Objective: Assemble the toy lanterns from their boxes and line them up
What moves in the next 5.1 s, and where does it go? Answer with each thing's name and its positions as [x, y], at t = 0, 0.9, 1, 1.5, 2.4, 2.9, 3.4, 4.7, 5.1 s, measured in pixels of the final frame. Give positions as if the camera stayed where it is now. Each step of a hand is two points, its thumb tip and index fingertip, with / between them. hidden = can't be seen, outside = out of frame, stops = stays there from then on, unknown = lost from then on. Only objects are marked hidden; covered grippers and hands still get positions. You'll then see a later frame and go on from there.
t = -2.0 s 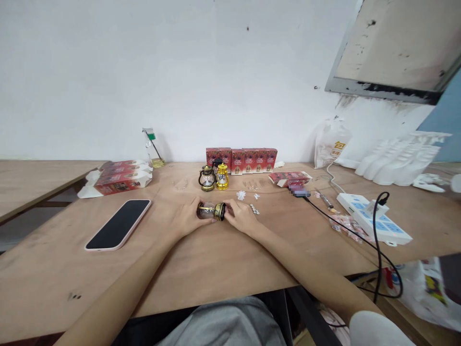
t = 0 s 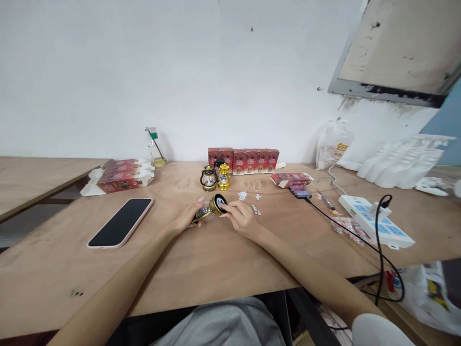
left hand: [205, 197]/[210, 214] [204, 196]/[205, 218] [204, 196]/[204, 218] [204, 197]/[204, 221] [206, 196]/[209, 216] stops
right hand: [224, 214]/[218, 206] [221, 222]/[217, 208] [221, 223]/[217, 210] [223, 218]/[218, 209] [223, 215]/[222, 206] [217, 227]/[221, 214] [217, 231]/[224, 218] stops

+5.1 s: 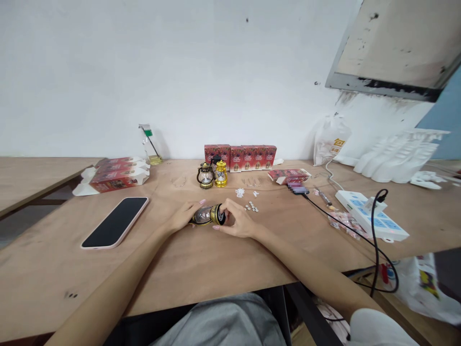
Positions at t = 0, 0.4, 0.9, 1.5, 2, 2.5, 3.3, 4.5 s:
bronze toy lantern: [207, 214] [207, 213] [207, 214] [207, 212] [207, 211] [210, 208] [202, 204] hidden
left hand: [207, 202]/[205, 215] [206, 201]/[205, 215] [207, 201]/[206, 216] [206, 199]/[206, 215] [206, 199]/[206, 215] [203, 198]/[201, 209] [196, 195]/[190, 197] unknown
right hand: [214, 229]/[220, 217] [215, 228]/[223, 220] [214, 229]/[220, 216] [216, 224]/[223, 215] [216, 224]/[224, 214] [219, 218]/[225, 207] [224, 215]/[224, 204] [239, 191]/[239, 178]

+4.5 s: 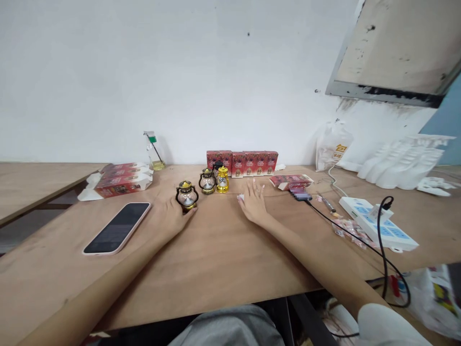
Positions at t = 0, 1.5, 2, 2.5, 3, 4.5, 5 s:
black toy lantern: [218, 167] hidden [239, 180] stops
red lantern box: [212, 159] [212, 159] [212, 159] [212, 161] [212, 162] [202, 197] [199, 196]

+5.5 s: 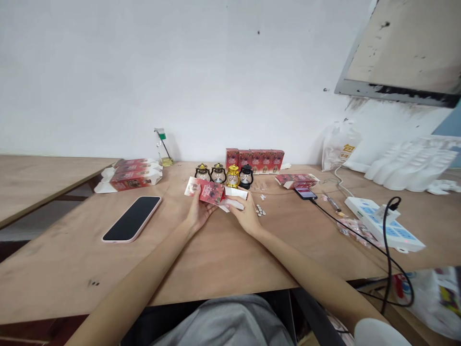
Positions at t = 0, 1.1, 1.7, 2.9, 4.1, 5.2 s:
red lantern box: [211, 193] [217, 196] [216, 196] [213, 195] [207, 189] [198, 180]
red toy lantern: hidden hidden hidden hidden [231, 196] [242, 196]
left hand: [200, 186]/[212, 188] [221, 201]/[220, 194] [219, 199]/[219, 193] [216, 196]/[216, 193] [211, 193]/[210, 189] [205, 193]/[193, 177]
right hand: [228, 205]/[227, 197] [229, 208]/[231, 197] [231, 206]/[230, 196] [227, 207]/[230, 197] [232, 196]/[231, 198] [247, 189]/[253, 182]

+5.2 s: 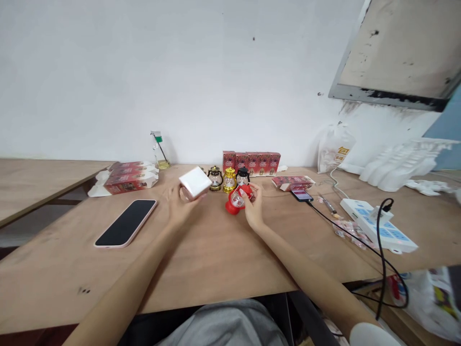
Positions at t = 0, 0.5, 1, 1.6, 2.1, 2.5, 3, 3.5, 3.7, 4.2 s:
red lantern box: [194, 184] [210, 199] [212, 201] [213, 203] [211, 200] [210, 205] [210, 207] [210, 197] [208, 201] [207, 208]
left hand: [202, 196]/[189, 181] [208, 206]/[205, 190] [208, 205]/[208, 194] [208, 206]/[208, 192] [202, 202]/[206, 189] [199, 208]/[213, 192] [201, 212]/[217, 192] [208, 208]/[205, 183] [205, 204]/[204, 183] [195, 196]/[199, 192]
right hand: [244, 192]/[249, 185] [234, 203]/[239, 193] [219, 214]/[228, 204] [219, 215]/[230, 208] [226, 210]/[230, 208] [227, 211]/[227, 199] [227, 211]/[227, 200] [230, 208]/[228, 204] [231, 210]/[227, 210] [224, 217]/[231, 223]

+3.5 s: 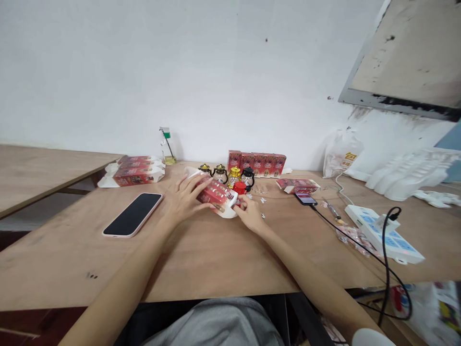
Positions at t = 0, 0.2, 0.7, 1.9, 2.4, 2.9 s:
red lantern box: [215, 194] [213, 198] [212, 205] [202, 208] [195, 217] [197, 218]
left hand: [212, 204]/[211, 180] [210, 201]/[210, 180] [200, 193]/[204, 189] [195, 192]/[193, 195] [194, 197]/[191, 198] [209, 206]/[208, 195]
right hand: [233, 206]/[232, 202] [234, 208]/[231, 208] [228, 214]/[234, 221] [205, 249]/[206, 248] [208, 236]/[206, 214] [209, 234]/[211, 209]

